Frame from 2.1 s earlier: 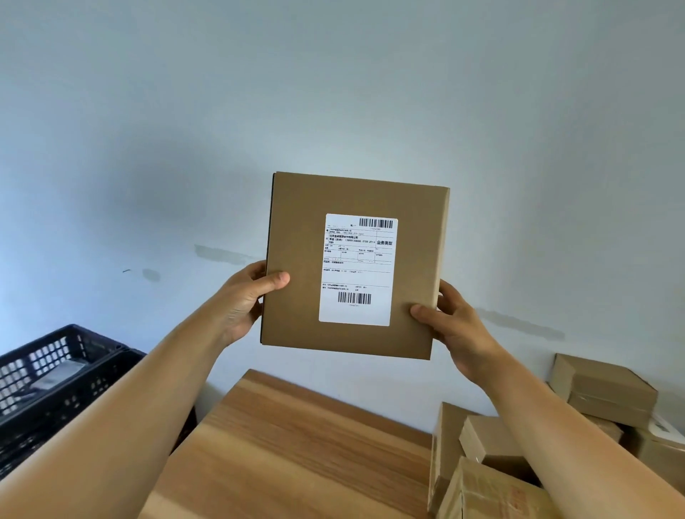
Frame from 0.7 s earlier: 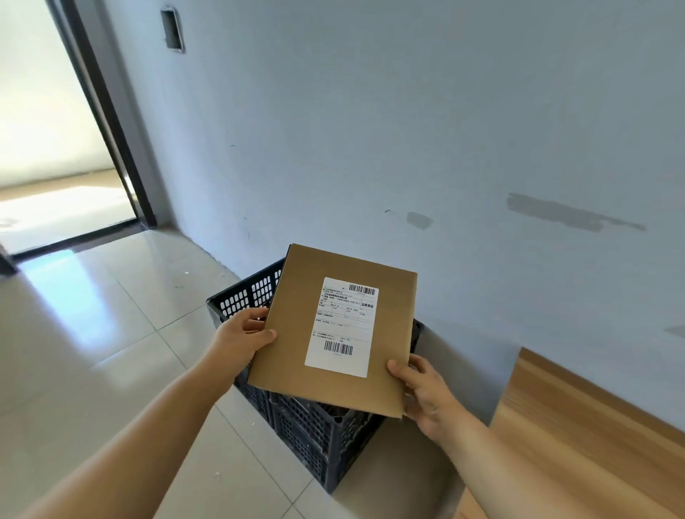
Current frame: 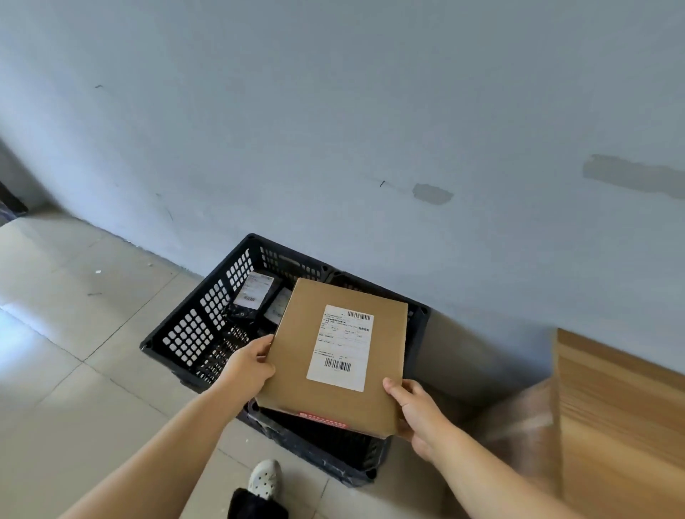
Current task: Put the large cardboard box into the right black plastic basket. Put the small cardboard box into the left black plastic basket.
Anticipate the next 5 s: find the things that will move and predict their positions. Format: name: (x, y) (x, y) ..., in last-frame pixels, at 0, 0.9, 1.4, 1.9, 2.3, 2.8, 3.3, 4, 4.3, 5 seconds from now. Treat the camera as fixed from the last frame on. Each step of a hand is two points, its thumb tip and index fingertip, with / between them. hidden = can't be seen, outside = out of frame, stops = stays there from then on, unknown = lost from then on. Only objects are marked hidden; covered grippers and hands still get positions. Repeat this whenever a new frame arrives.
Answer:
large flat cardboard box with white label: (336, 356) (352, 331) (353, 329) (352, 331) (347, 333) (347, 333) hidden hidden hidden hidden
left hand: (266, 369)/(278, 337) (316, 343)/(326, 319) (319, 341)/(331, 323) (317, 344)/(331, 330) (342, 323)/(350, 319) (410, 292)/(423, 296) (642, 383)/(666, 389) unknown
right hand: (384, 380)/(387, 383) (370, 371)/(383, 358) (368, 368)/(383, 356) (368, 369)/(382, 359) (376, 346)/(379, 339) (428, 320)/(422, 308) outside/(664, 446) unknown

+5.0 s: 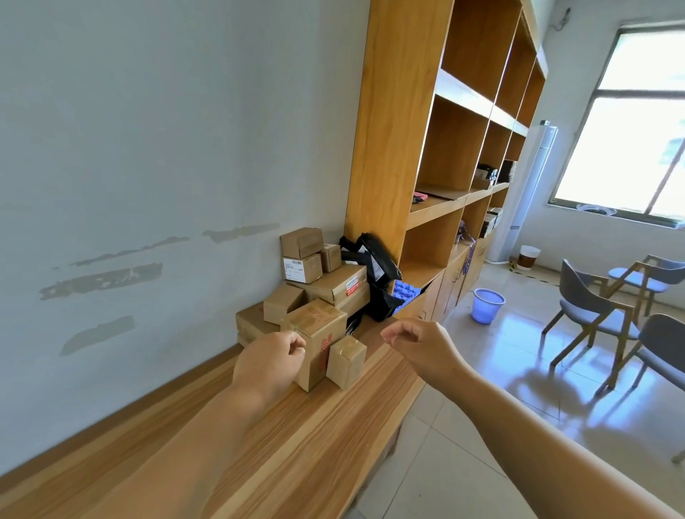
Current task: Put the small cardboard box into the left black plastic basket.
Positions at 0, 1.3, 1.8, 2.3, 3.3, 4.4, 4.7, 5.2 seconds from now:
cardboard box with red MAKEUP print: (315, 341) (312, 345) (308, 349) (287, 317) (269, 213) (266, 191) (279, 208) (272, 213)
left hand: (302, 341)/(307, 340) (303, 316)/(292, 316) (301, 318)/(304, 320) (286, 280)/(287, 294) (291, 220)/(269, 193) (286, 215)/(281, 203) (291, 218)/(283, 204) (287, 201)/(263, 205)
right hand: (390, 335)/(381, 335) (345, 301)/(340, 301) (331, 309)/(330, 312) (321, 270)/(322, 275) (328, 196)/(322, 200) (325, 206)/(323, 183) (329, 188)/(334, 170) (333, 205)/(333, 201)

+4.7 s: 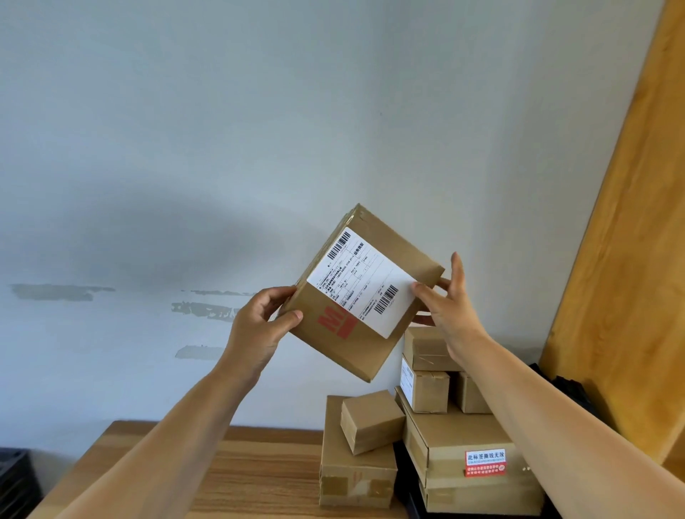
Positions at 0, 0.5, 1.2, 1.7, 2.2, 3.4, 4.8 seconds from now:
cardboard box with red MAKEUP print: (362, 292) (349, 297) (375, 296) (326, 346) (105, 416) outside outside
left hand: (300, 313)/(297, 290) (291, 288)/(272, 284) (322, 312)/(319, 265) (266, 385)/(263, 332) outside outside outside
right hand: (412, 283)/(449, 254) (413, 314)/(423, 306) (433, 350)/(440, 321) (386, 393)/(387, 362) (163, 477)/(170, 431) outside outside

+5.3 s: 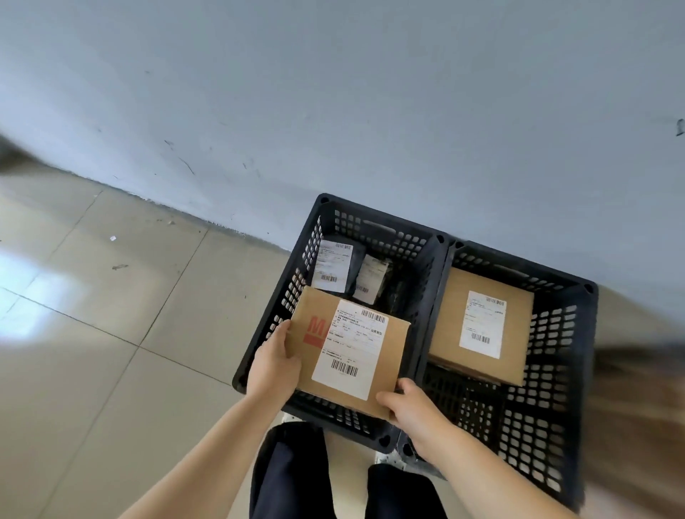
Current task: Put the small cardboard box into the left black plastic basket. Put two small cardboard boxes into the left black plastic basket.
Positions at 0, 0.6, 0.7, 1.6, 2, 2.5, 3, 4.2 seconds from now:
cardboard box with red MAKEUP print: (346, 351) (329, 365) (327, 364) (318, 373) (315, 368) (322, 372) (322, 372) hidden
left hand: (289, 354)/(288, 316) (280, 354)/(292, 316) (277, 357)/(292, 317) (293, 337)/(315, 315) (292, 334)/(315, 322) (332, 305)/(350, 308) (540, 411)/(572, 419) unknown
right hand: (372, 393)/(377, 381) (337, 376)/(348, 372) (337, 375)/(347, 372) (332, 385)/(339, 383) (342, 375)/(346, 369) (389, 350)/(385, 337) outside/(607, 482) unknown

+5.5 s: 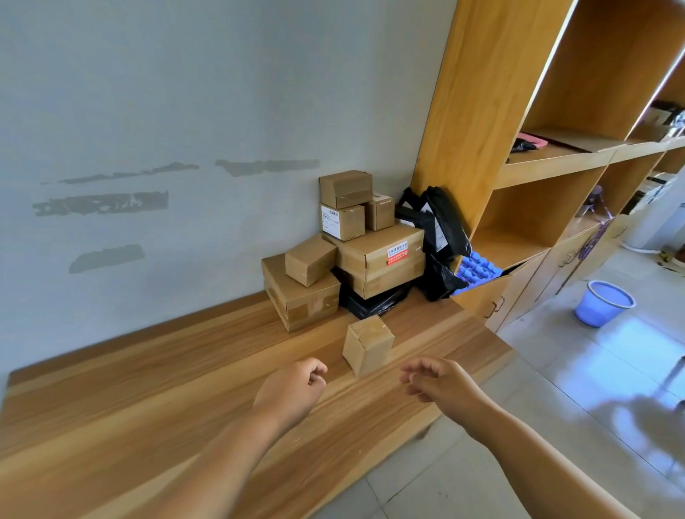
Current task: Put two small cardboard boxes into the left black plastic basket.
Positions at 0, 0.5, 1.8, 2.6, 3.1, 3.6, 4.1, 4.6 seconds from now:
small taped cardboard box with white label: (368, 345) (368, 345) (343, 298) (331, 183) (342, 163) (348, 168) (352, 174) (366, 181)
left hand: (317, 372)/(330, 368) (341, 328)/(346, 324) (343, 283)/(335, 284) (339, 203)/(323, 171) (351, 181)/(337, 158) (355, 170)/(342, 149) (347, 155)/(337, 143) (359, 173)/(357, 154)
right hand: (413, 377)/(400, 371) (408, 322)/(400, 321) (363, 280)/(358, 278) (363, 166)/(360, 164) (376, 159)/(379, 166) (383, 154)/(379, 143) (389, 169)/(386, 168) (403, 176)/(399, 164)

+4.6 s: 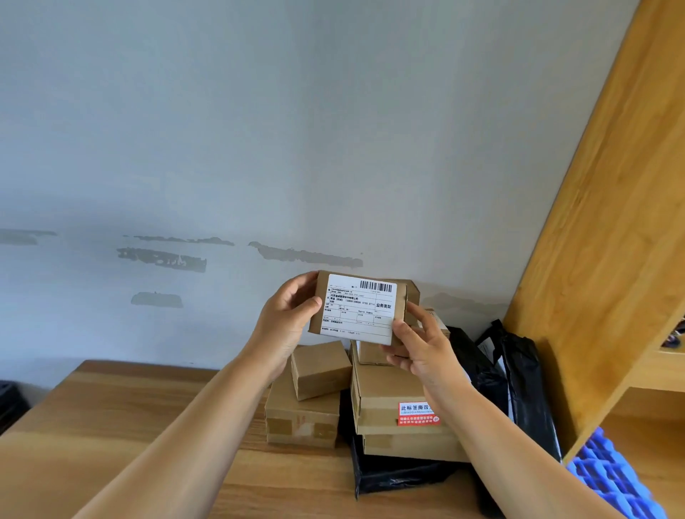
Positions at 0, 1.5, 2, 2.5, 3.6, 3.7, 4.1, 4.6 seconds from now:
small taped cardboard box with white label: (359, 308) outside outside outside outside outside outside outside
left hand: (317, 301)/(323, 275) outside outside outside outside outside outside outside
right hand: (391, 320)/(400, 301) outside outside outside outside outside outside outside

